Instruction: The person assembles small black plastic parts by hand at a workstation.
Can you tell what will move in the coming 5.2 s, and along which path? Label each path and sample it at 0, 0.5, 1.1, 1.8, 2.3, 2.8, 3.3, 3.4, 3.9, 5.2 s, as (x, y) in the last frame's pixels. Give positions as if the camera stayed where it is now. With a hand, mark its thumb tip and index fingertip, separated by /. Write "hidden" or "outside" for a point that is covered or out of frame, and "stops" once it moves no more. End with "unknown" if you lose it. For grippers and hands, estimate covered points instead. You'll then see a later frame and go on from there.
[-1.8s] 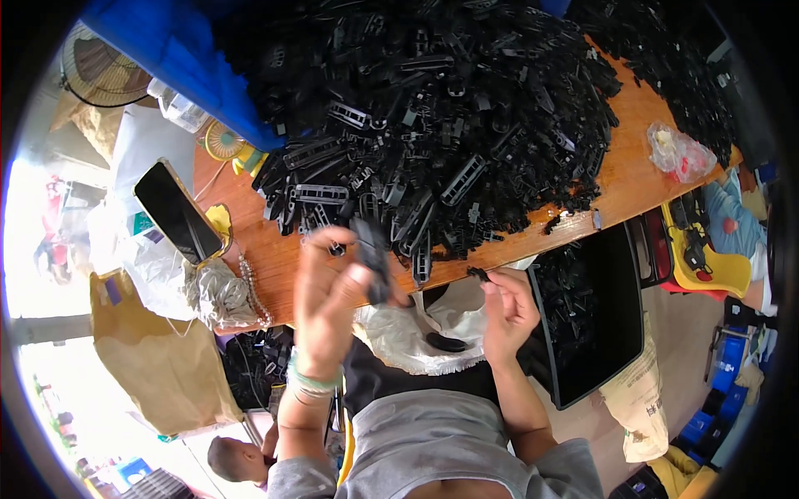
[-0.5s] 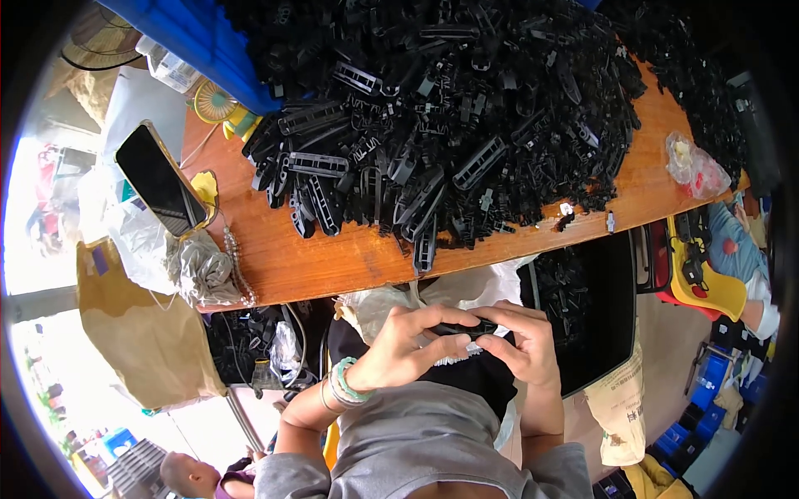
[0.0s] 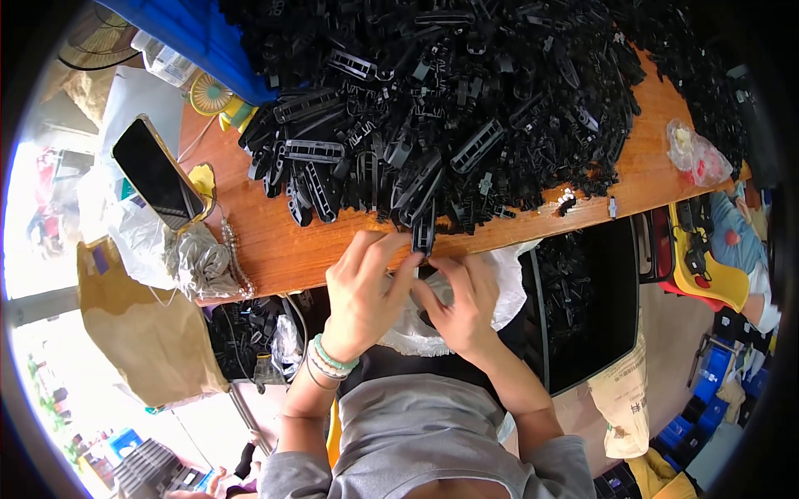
oblong black plastic housing: (423, 230) (417, 230) (410, 232) (381, 237) (398, 256) (420, 286) (418, 288) (419, 288) (427, 290) hidden
small black plastic clip: hidden (430, 266) (409, 267) (410, 263) (422, 272) (463, 291) (434, 297) (434, 296) (440, 296) hidden
small black plastic clip: hidden hidden hidden hidden (450, 238) (450, 238) (450, 238) (450, 238) (450, 238) (446, 258)
left hand: (412, 257)/(403, 239) (415, 248)/(412, 238) (393, 241)/(385, 233) (336, 231)/(347, 227) (349, 244)/(371, 231) (409, 300)/(402, 269) (422, 304)/(410, 272) (428, 304)/(414, 271) (439, 307)/(423, 280) (413, 222)/(414, 200)
right hand: (417, 278)/(432, 262) (439, 270)/(445, 259) (424, 273)/(429, 260) (425, 268)/(428, 257) (431, 274)/(438, 262) (461, 290)/(470, 280) (445, 297)/(453, 286) (446, 297)/(455, 286) (451, 301)/(458, 285) (450, 263)/(452, 259)

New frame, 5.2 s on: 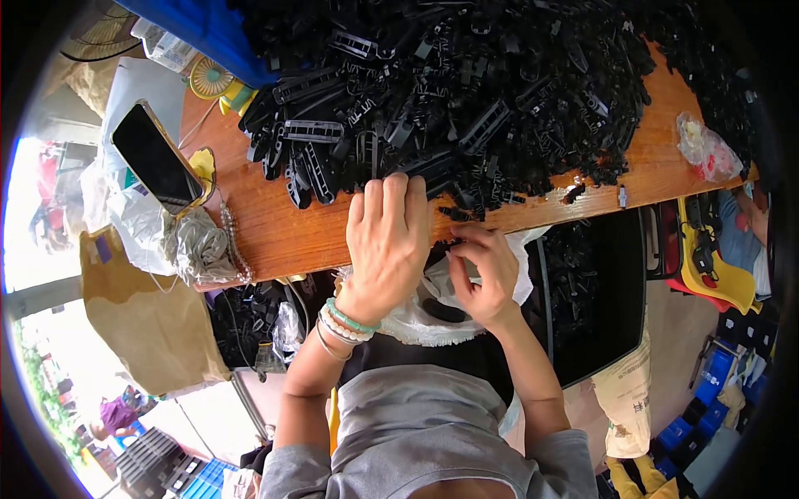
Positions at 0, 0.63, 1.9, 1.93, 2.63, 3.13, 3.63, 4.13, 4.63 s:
oblong black plastic housing: hidden (427, 195) (437, 281) (437, 282) (453, 293) hidden hidden hidden hidden
small black plastic clip: (449, 243) (442, 232) (452, 277) (452, 279) hidden hidden hidden hidden hidden
oblong black plastic housing: hidden (422, 207) (422, 207) (422, 207) (422, 207) (424, 204) (412, 241) (457, 275) (438, 273)
small black plastic clip: hidden hidden hidden hidden hidden (466, 219) (486, 232) (463, 267) (453, 278)
left hand: (416, 205)/(416, 182) (413, 211)/(409, 202) (448, 296)/(445, 268) (446, 297)/(444, 268) (450, 307)/(453, 279) (394, 221)/(404, 198) (409, 259)/(399, 233) (456, 292)/(434, 240) (448, 291)/(435, 263)
right hand: (454, 249)/(456, 245) (451, 240)/(454, 231) (453, 281)/(460, 275) (455, 280)/(461, 275) (468, 297)/(472, 272) (470, 227)/(475, 220) (508, 243)/(496, 225) (471, 270)/(471, 258) (471, 278)/(473, 267)

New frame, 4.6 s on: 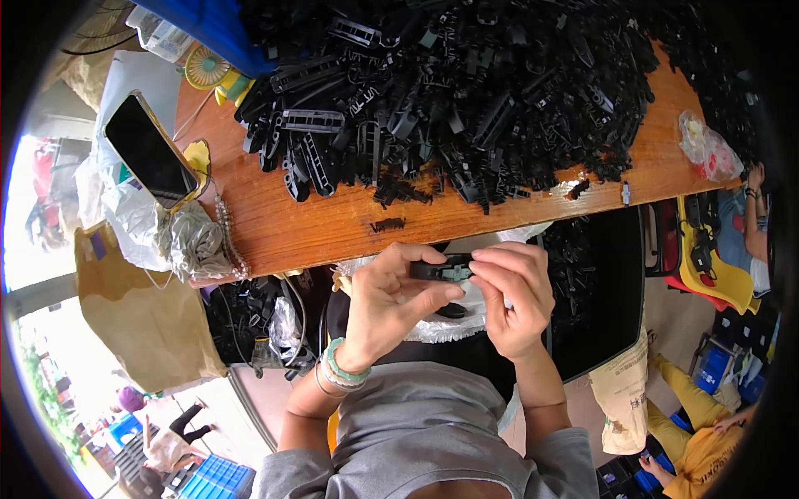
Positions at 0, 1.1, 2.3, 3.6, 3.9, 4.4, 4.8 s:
oblong black plastic housing: (368, 152) (311, 169) (396, 269) hidden hidden hidden hidden
small black plastic clip: (388, 225) (392, 227) (413, 268) hidden hidden hidden hidden
oblong black plastic housing: hidden hidden hidden (312, 188) (393, 229) (408, 243) (430, 273)
small black plastic clip: hidden hidden hidden (433, 201) (441, 230) (420, 251) hidden
left hand: (449, 287)/(436, 257) (313, 197)/(305, 169) (421, 282)/(412, 257) (323, 197)/(300, 169) (391, 248)/(385, 221) (412, 264)/(406, 236) (431, 290)/(428, 268)
right hand: (473, 273)/(475, 262) (405, 235)/(408, 221) (433, 279)/(420, 259) (440, 215)/(443, 198) (442, 242)/(451, 228) (430, 257)/(441, 238) (445, 289)/(446, 258)

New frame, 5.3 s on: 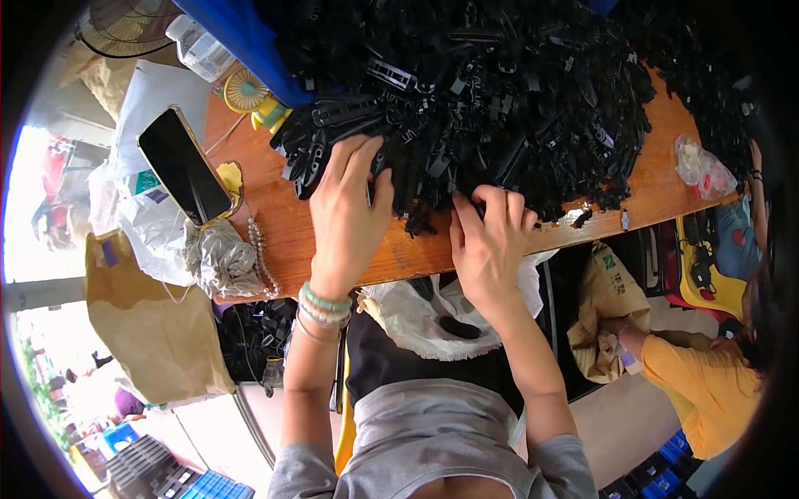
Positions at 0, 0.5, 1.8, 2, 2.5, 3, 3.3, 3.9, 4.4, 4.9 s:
small black plastic clip: hidden (450, 232) (451, 284) (454, 289) hidden hidden hidden hidden hidden hidden
oblong black plastic housing: hidden hidden hidden hidden hidden hidden (333, 204) (372, 242) (381, 247) (385, 252)
left hand: (380, 170)/(380, 140) (343, 118)/(342, 91) (454, 299)/(453, 259) (455, 305)/(448, 268) (454, 309)/(453, 291) (346, 213)/(328, 210) (343, 200)/(319, 194) (382, 258)/(355, 256) (384, 265)/(361, 256) (384, 270)/(364, 260)
right hand: (460, 220)/(459, 194) (450, 239)/(463, 234) (465, 285)/(465, 275) (470, 287)/(470, 277) (466, 304)/(468, 275) (442, 248)/(441, 228) (437, 239)/(435, 231) (427, 241)/(424, 229) (439, 234)/(441, 221) (445, 232)/(440, 214)

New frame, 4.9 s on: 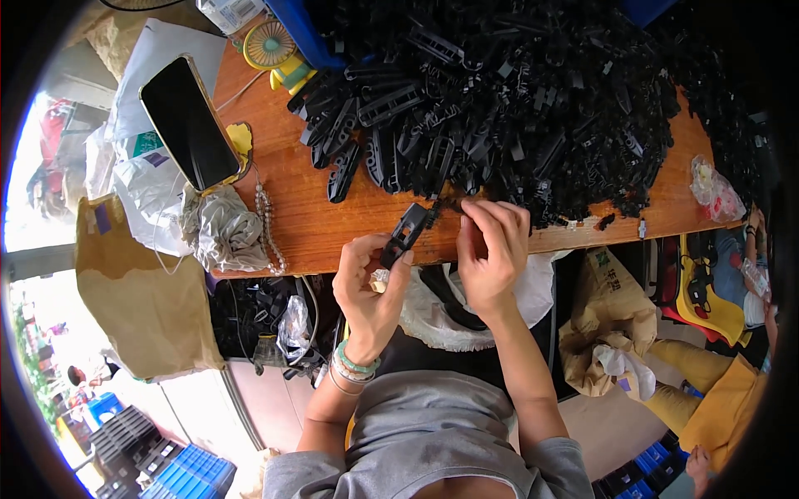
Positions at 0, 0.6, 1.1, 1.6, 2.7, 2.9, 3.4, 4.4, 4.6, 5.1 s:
oblong black plastic housing: (406, 235) (437, 253) (447, 275) (449, 276) hidden hidden hidden hidden hidden hidden
small black plastic clip: (454, 206) (467, 254) (466, 277) hidden hidden hidden hidden hidden hidden hidden
oblong black plastic housing: (343, 172) (343, 172) (343, 172) (343, 172) (417, 243) (432, 256) (443, 270) hidden hidden hidden
small black plastic clip: hidden (477, 222) (477, 222) (477, 222) (482, 247) (461, 266) hidden hidden hidden hidden
left hand: (403, 254)/(383, 241) (443, 278)/(421, 256) (456, 292)/(439, 254) (449, 292)/(434, 266) (414, 255)/(401, 226) (431, 271)/(423, 243) (441, 286)/(434, 260) (372, 160)/(362, 154) (373, 143)/(356, 130) (375, 140)/(348, 115)
right hand: (469, 218)/(469, 200) (470, 261)/(474, 241) (477, 276)/(477, 267) (466, 291)/(475, 259) (484, 252)/(496, 242) (473, 266)/(482, 250) (461, 285)/(469, 254) (526, 215)/(533, 218) (531, 217)/(539, 219) (532, 223)/(545, 223)

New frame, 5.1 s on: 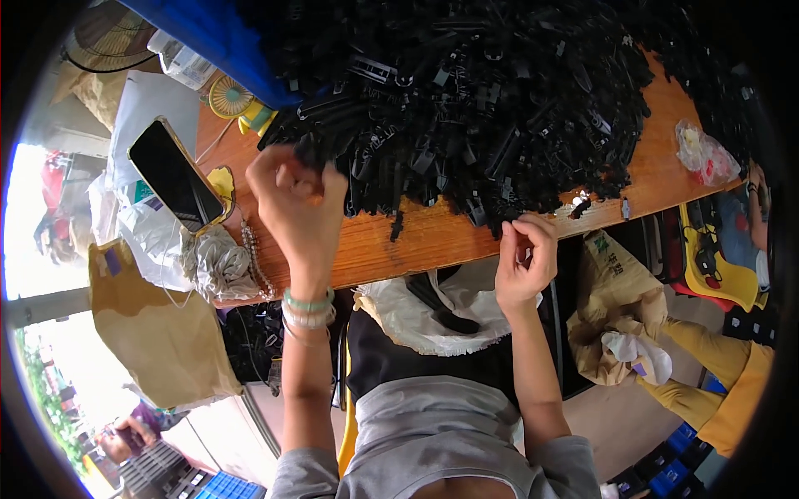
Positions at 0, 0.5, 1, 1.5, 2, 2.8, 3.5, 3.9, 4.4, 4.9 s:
oblong black plastic housing: (308, 156) (438, 272) (438, 276) (447, 279) hidden hidden hidden hidden hidden hidden
oblong black plastic housing: hidden hidden hidden hidden hidden (338, 163) (381, 217) (414, 256) (423, 255) (419, 270)
small black plastic clip: hidden hidden hidden hidden hidden (433, 195) (459, 225) (452, 237) (444, 254) (435, 270)
left hand: (332, 169)/(302, 151) (443, 290)/(437, 260) (448, 288)/(440, 262) (450, 295)/(443, 271) (357, 197)/(360, 182) (342, 174)/(328, 157) (374, 234)/(361, 211) (420, 271)/(410, 241) (429, 282)/(416, 249) (433, 287)/(420, 261)
right hand: (504, 223)/(516, 221) (470, 287)/(467, 276) (467, 284)/(472, 271) (464, 290)/(469, 262) (458, 279)/(456, 251) (444, 199)/(436, 182) (465, 239)/(466, 226) (438, 257)/(440, 247) (454, 255)/(453, 250) (444, 275)/(453, 260)

